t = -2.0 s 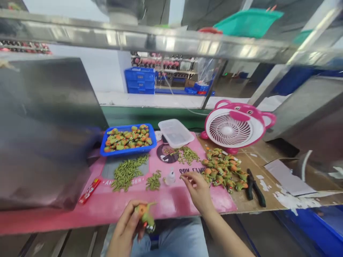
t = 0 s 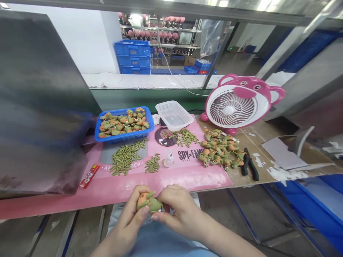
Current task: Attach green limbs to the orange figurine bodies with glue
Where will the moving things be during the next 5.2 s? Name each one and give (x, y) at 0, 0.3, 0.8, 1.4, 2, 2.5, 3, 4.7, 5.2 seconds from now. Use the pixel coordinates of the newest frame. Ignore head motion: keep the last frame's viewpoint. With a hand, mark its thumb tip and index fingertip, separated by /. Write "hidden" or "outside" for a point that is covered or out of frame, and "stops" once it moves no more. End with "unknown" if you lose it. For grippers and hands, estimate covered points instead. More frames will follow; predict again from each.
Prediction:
clear plastic glue bottle: (169, 161) (169, 161) (169, 161) (169, 161) (167, 163) (166, 163) (166, 162) (208, 206) (202, 212)
orange and green figurine: (150, 203) (152, 202) (209, 158) (204, 163) stops
orange and green figurine: hidden hidden hidden hidden hidden hidden (129, 121) (151, 202) (152, 204)
left hand: (147, 203)/(152, 194) (154, 201)/(154, 193) (154, 189)/(152, 177) (133, 187)/(133, 182) (138, 123)/(137, 119) (140, 119)/(138, 115) (136, 122)/(134, 120) (160, 211)/(156, 180) (158, 214)/(158, 185)
right hand: (150, 218)/(162, 216) (156, 216)/(158, 204) (207, 159)/(206, 161) (205, 166)/(207, 162) (164, 166)/(165, 158) (165, 167)/(164, 159) (162, 165)/(164, 160) (215, 219)/(199, 191) unknown

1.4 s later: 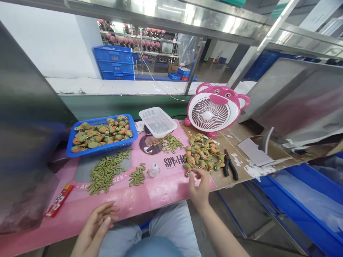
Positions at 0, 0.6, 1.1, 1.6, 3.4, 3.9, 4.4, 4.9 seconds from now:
clear plastic glue bottle: (154, 170) (152, 173) (151, 174) (152, 172) (189, 225) (183, 235) (175, 248) (170, 247)
orange and green figurine: hidden hidden hidden (110, 132) (131, 227) (133, 228) stops
left hand: (110, 212)/(112, 203) (119, 133)/(118, 129) (121, 128)/(119, 124) (116, 132)/(115, 129) (140, 238)/(139, 198) (140, 240)/(141, 203) stops
right hand: (189, 173)/(191, 168) (150, 177)/(150, 168) (150, 178)/(149, 170) (147, 176)/(149, 170) (196, 240)/(181, 207) unknown

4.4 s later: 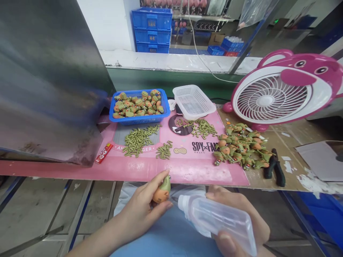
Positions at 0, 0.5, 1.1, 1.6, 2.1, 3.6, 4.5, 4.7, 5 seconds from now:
clear plastic glue bottle: (220, 221) (214, 218) (216, 216) (214, 214) (208, 213) (199, 158) stops
orange and green figurine: (162, 190) (162, 190) (162, 190) (162, 190) (162, 190) (144, 188) (159, 191) (161, 194) (162, 196)
small green limb: hidden hidden hidden hidden hidden (167, 155) (166, 201) stops
left hand: (167, 200)/(169, 170) (167, 200)/(169, 170) (165, 199)/(166, 170) (166, 199)/(167, 170) (164, 199)/(167, 170) (150, 192)/(149, 172) (158, 197)/(167, 174) (159, 199)/(170, 179) (157, 199)/(170, 181)
right hand: (224, 235)/(209, 200) (220, 227)/(208, 197) (221, 221)/(209, 198) (219, 220)/(205, 199) (209, 216)/(202, 203) (167, 159)/(166, 160) (167, 206)/(168, 207) (164, 207)/(167, 209) (166, 206)/(167, 210)

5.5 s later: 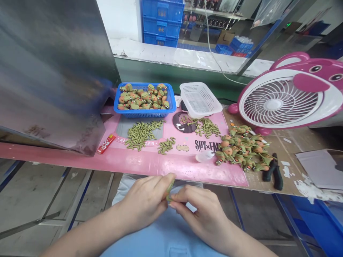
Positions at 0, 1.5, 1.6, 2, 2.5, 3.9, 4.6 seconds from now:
clear plastic glue bottle: (204, 156) (205, 155) (205, 154) (214, 170) (251, 223) (233, 222) (232, 220)
orange and green figurine: (168, 191) (171, 182) (171, 179) (167, 180) (166, 185) stops
small green limb: (169, 199) (178, 175) (176, 171) (171, 171) (170, 174) stops
left hand: (161, 192)/(176, 179) (176, 190)/(173, 177) (178, 185)/(173, 173) (170, 183)/(165, 173) (174, 197)/(163, 180) (173, 199)/(163, 181) (174, 200)/(164, 183)
right hand: (172, 200)/(173, 208) (200, 157)/(210, 154) (198, 154)/(202, 152) (208, 173)/(213, 164) (248, 246)/(229, 194) (231, 228)/(219, 199) (232, 226)/(224, 197)

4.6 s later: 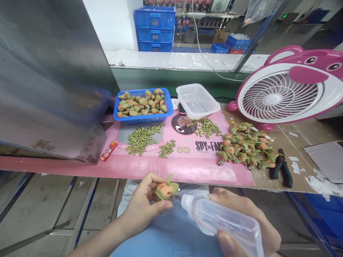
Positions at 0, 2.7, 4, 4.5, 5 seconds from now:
clear plastic glue bottle: (224, 222) (190, 147) stops
orange and green figurine: (167, 191) hidden (173, 186) (169, 185) (165, 184)
small green limb: (169, 179) hidden (177, 175) (172, 175) (167, 175)
pile of small green limbs: (207, 128) (207, 128) (207, 128) (201, 127) (199, 145)
right hand: (226, 228)/(217, 199) (209, 137)/(205, 138) (190, 166)/(188, 152) (202, 118)/(204, 115) (205, 142)/(199, 138)

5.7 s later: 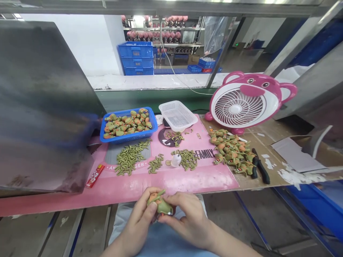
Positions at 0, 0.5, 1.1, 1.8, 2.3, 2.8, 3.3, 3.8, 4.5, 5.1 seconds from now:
clear plastic glue bottle: (176, 160) (176, 160) (176, 160) (174, 162) (198, 168) (195, 184) (201, 189) (211, 215) (186, 221) (184, 220)
orange and green figurine: (161, 205) (164, 205) (230, 151) hidden hidden hidden hidden hidden hidden hidden
orange and green figurine: hidden hidden hidden hidden (116, 129) (145, 184) (151, 197) (158, 199) (157, 204) (157, 204)
left hand: (154, 199)/(161, 194) (164, 202)/(168, 199) (136, 188)/(135, 177) (116, 152)/(116, 147) (123, 124)/(121, 120) (152, 183)/(148, 183) (153, 196)/(154, 196) (156, 201)/(156, 197) (156, 208)/(155, 201) (157, 205)/(155, 200)
right hand: (161, 222)/(162, 204) (164, 219)/(167, 208) (221, 145)/(224, 147) (172, 164)/(176, 158) (191, 170)/(198, 162) (192, 186)/(194, 176) (201, 194)/(198, 179) (223, 233)/(209, 198) (201, 237)/(193, 210) (201, 230)/(192, 210)

